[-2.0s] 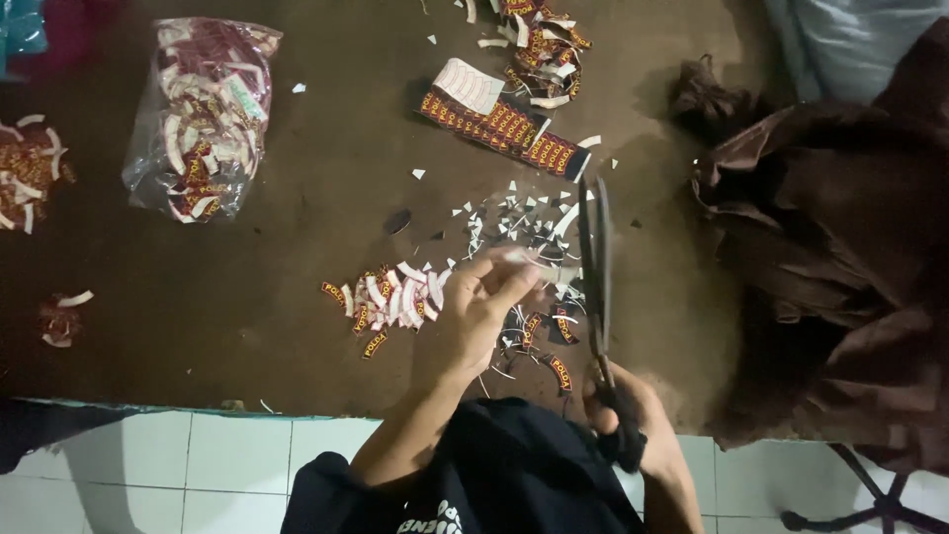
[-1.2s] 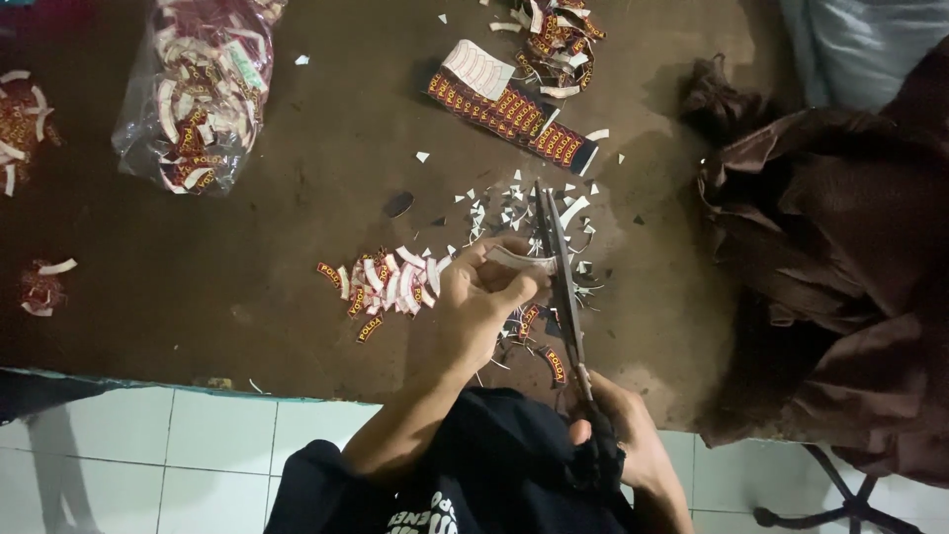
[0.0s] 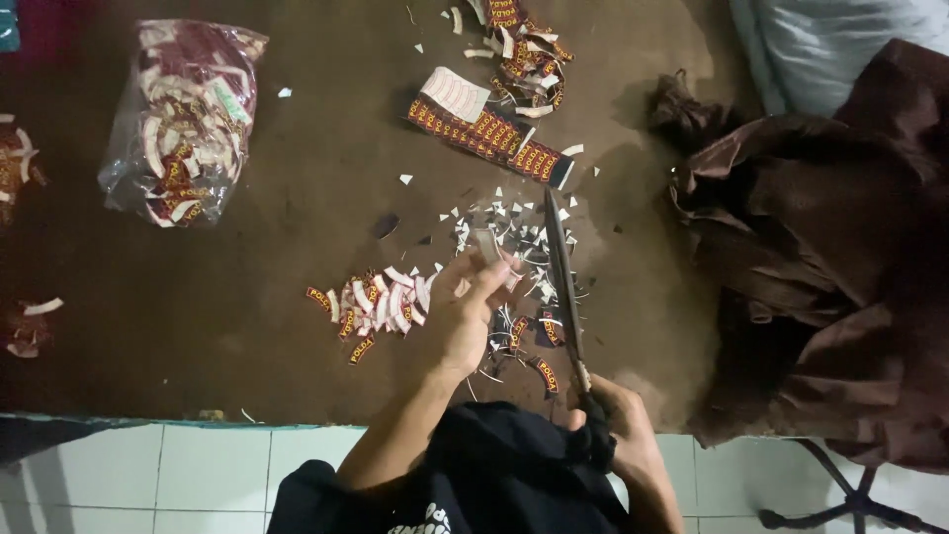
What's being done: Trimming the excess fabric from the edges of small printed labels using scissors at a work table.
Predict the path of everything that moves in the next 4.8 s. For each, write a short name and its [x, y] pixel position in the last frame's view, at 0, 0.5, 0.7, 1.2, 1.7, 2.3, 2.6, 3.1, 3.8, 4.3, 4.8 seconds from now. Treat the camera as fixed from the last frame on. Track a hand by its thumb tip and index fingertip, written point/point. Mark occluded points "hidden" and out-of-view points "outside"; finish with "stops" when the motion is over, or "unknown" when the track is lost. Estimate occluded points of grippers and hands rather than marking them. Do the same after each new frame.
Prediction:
large tailor scissors: [574, 344] [561, 346] [570, 350] [585, 360] [574, 365] [568, 364] [568, 364] [569, 363] [568, 362] [558, 353] [565, 358]
curved printed label with white back: [494, 255] [511, 250] [531, 245] [551, 266] [531, 257] [528, 261] [528, 265] [534, 266] [535, 270] [539, 290] [543, 282]
left hand: [505, 268]/[509, 261] [516, 276]/[516, 271] [534, 278]/[531, 262] [543, 293]/[534, 237] [529, 280]/[532, 267] [524, 283]/[501, 261] [525, 286]/[496, 270] [529, 289]/[494, 276] [528, 289]/[491, 276] [535, 296]/[499, 277] [535, 286]/[536, 269]
right hand: [571, 408]/[584, 419] [554, 409]/[547, 386] [550, 401]/[583, 418] [572, 421]/[589, 427] [596, 450]/[586, 436] [591, 450]/[586, 437] [581, 446]/[579, 433] [586, 445]/[581, 433] [566, 426]/[585, 428] [553, 420]/[567, 416] [563, 432]/[579, 426]

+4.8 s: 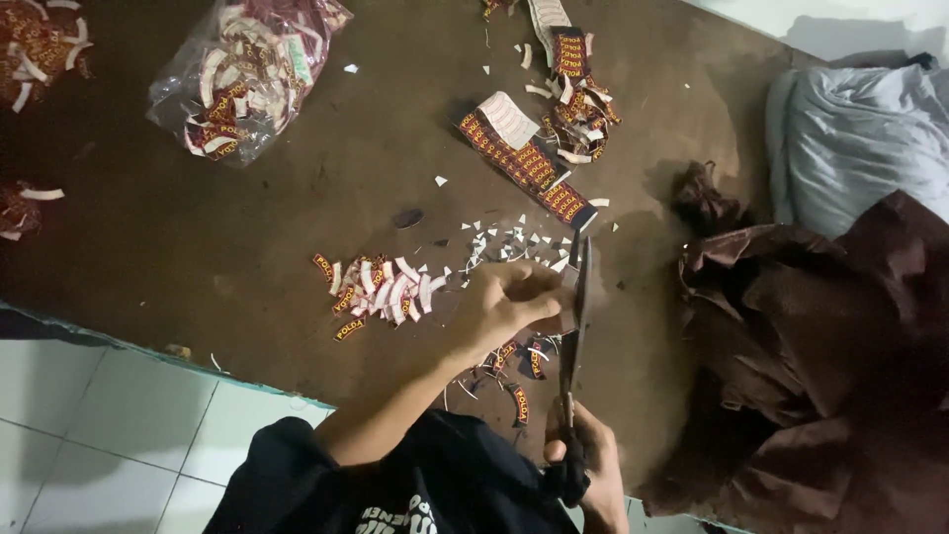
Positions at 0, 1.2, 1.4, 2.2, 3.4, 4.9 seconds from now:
large tailor scissors: [568, 378] [566, 376] [566, 379] [583, 375] [619, 407] [547, 326]
curved printed label with white back: [568, 301] [560, 316] [562, 323] [508, 285] [413, 277] [413, 277]
curved maroon POLDA label: [534, 360] [534, 360] [534, 360] [534, 360] [534, 360] [501, 352]
left hand: [562, 303]/[564, 288] [555, 296]/[559, 293] [552, 306]/[562, 297] [508, 281]/[508, 278] [515, 322]/[515, 341] [470, 361]/[475, 317]
right hand: [555, 445]/[562, 448] [540, 426]/[566, 442] [543, 433]/[566, 445] [558, 414]/[570, 433] [592, 432]/[591, 463] [516, 373]/[521, 388]

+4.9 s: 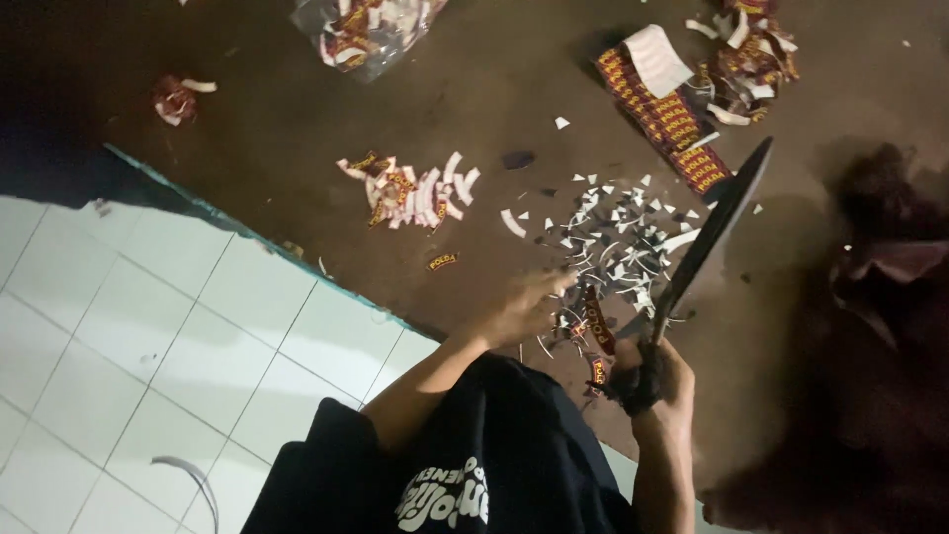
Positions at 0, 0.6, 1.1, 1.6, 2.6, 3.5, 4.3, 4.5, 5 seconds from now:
large tailor scissors: [666, 304] [653, 306] [662, 304] [618, 357] [602, 360] [605, 360] [623, 352] [619, 352] [639, 365]
curved maroon POLDA label: [596, 319] [587, 317] [585, 312] [553, 262] [552, 258] [553, 254] [569, 268] [584, 273] [580, 252]
left hand: [563, 320]/[576, 277] [593, 291]/[588, 275] [592, 296]/[597, 303] [574, 270]/[576, 257] [576, 274]/[580, 260] [579, 277]/[577, 264] [569, 279]/[593, 254] [555, 277]/[596, 259] [605, 259]/[597, 264]
right hand: [617, 346]/[618, 362] [601, 330]/[603, 348] [607, 327]/[610, 340] [625, 444]/[596, 421] [594, 431]/[607, 434] [596, 433]/[599, 431] [602, 400]/[595, 409] [599, 399]/[601, 420] [631, 439]/[615, 426]

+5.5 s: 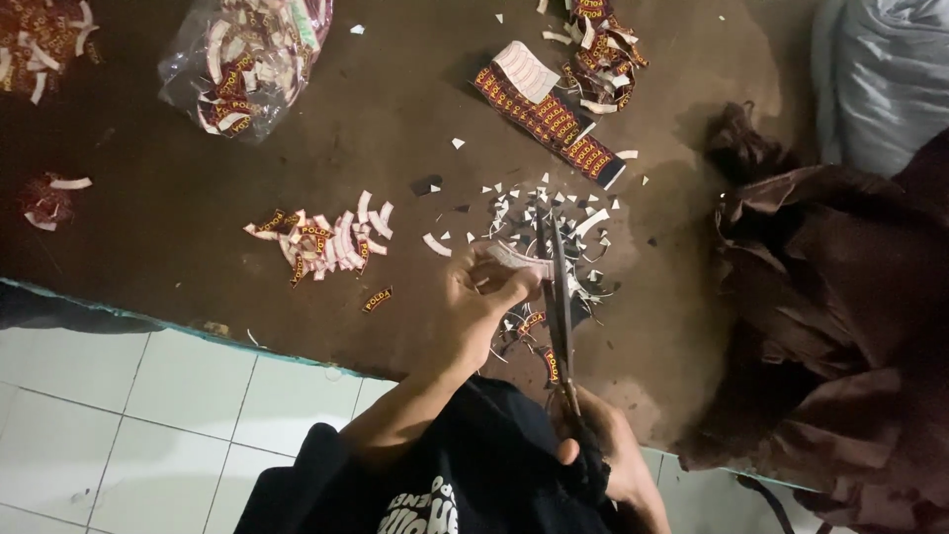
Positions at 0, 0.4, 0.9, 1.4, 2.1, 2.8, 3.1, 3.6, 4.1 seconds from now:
curved maroon POLDA label: [517, 261] [517, 263] [516, 265] [522, 261] [537, 269] [540, 265] [543, 265] [555, 282] [564, 295]
left hand: [532, 277]/[521, 259] [532, 287]/[524, 262] [531, 285]/[526, 263] [531, 275]/[533, 262] [533, 291]/[531, 273] [533, 289]/[533, 275] [535, 291]/[534, 276] [554, 291]/[557, 282] [556, 291]/[561, 293]
right hand: [565, 443]/[566, 434] [562, 436]/[570, 434] [561, 431]/[568, 430] [563, 411]/[567, 427] [584, 448]/[578, 442] [568, 438]/[583, 438] [571, 441]/[577, 435] [563, 423]/[567, 419] [570, 432]/[570, 426]

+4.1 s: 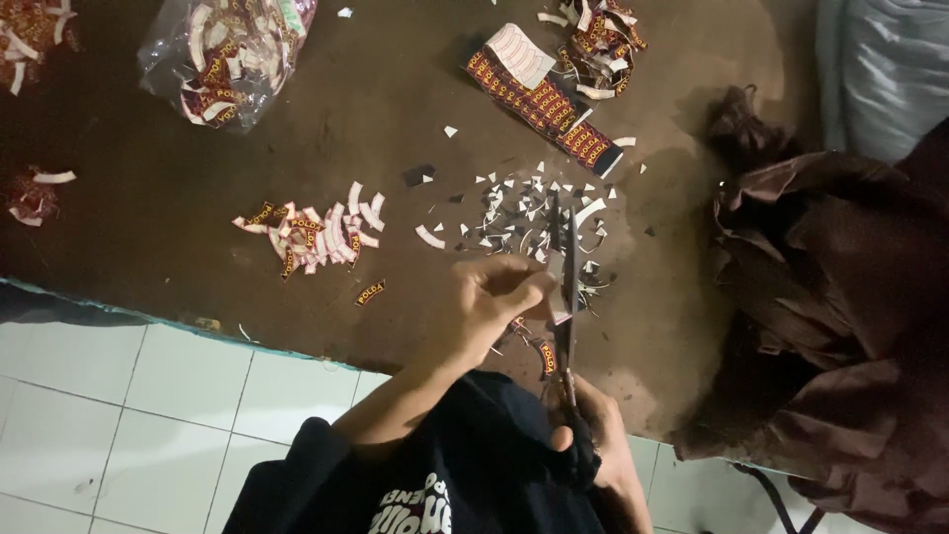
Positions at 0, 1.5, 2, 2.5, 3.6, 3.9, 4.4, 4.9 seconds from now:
large tailor scissors: [565, 360] [611, 365] [631, 375] [615, 380] [602, 378] [609, 387] [683, 394] [704, 377]
curved maroon POLDA label: [555, 291] [628, 305] [623, 327] [613, 323] [630, 355] [640, 379] [619, 401] [635, 407]
left hand: [546, 287]/[551, 288] [621, 296]/[621, 295] [622, 334]/[633, 292] [606, 334]/[612, 335] [619, 378]/[643, 356] [626, 382]/[637, 369] [620, 387]/[626, 376] [569, 309]/[556, 353]
right hand: [560, 431]/[562, 422] [581, 403]/[584, 415] [599, 411]/[595, 425] [583, 414]/[583, 428] [568, 415]/[565, 423] [573, 420]/[579, 441] [627, 429]/[614, 423] [626, 398]/[630, 420]

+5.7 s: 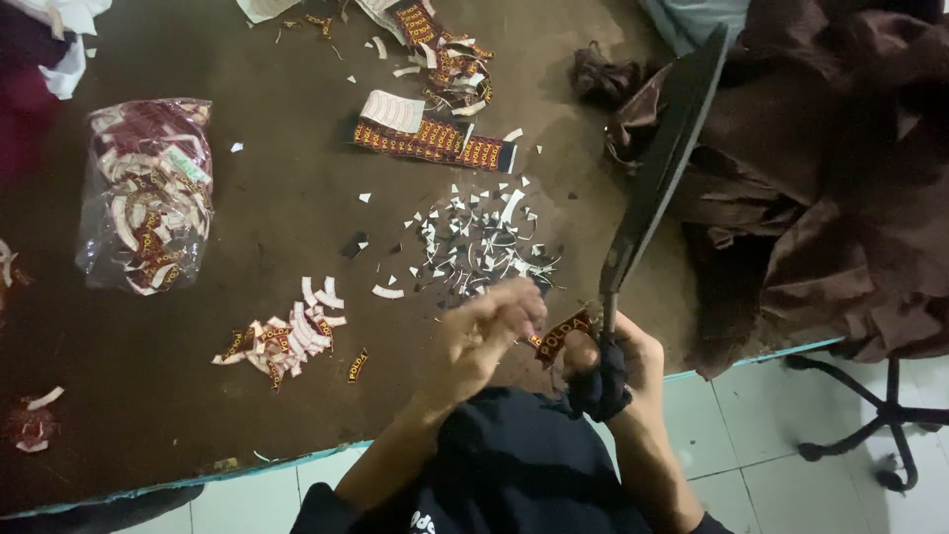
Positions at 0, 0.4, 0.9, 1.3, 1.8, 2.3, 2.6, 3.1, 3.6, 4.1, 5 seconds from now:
large tailor scissors: [611, 282] [628, 287] [638, 311] [635, 314] [630, 313] [592, 323] [622, 318] [620, 313] [603, 318] [604, 312] [630, 303]
curved maroon POLDA label: [564, 335] [523, 301] [481, 266] [472, 255] [479, 263] [490, 260] [492, 254] [481, 263] [481, 250] [476, 246] [465, 253]
left hand: [529, 319]/[540, 293] [513, 313]/[525, 302] [469, 280]/[482, 284] [455, 276]/[470, 271] [463, 281]/[479, 285] [472, 282]/[487, 271] [478, 283]/[494, 295] [474, 285]/[479, 258] [462, 279]/[464, 249] [467, 277]/[470, 250] [458, 267]/[464, 244]
right hand: [559, 338]/[571, 355] [578, 338]/[580, 338] [651, 372]/[665, 371] [673, 368]/[688, 353] [676, 352]/[690, 353] [576, 390]/[600, 338] [597, 350]/[665, 355] [663, 365]/[652, 380] [652, 362]/[649, 356] [672, 368]/[654, 367] [685, 329]/[678, 345]

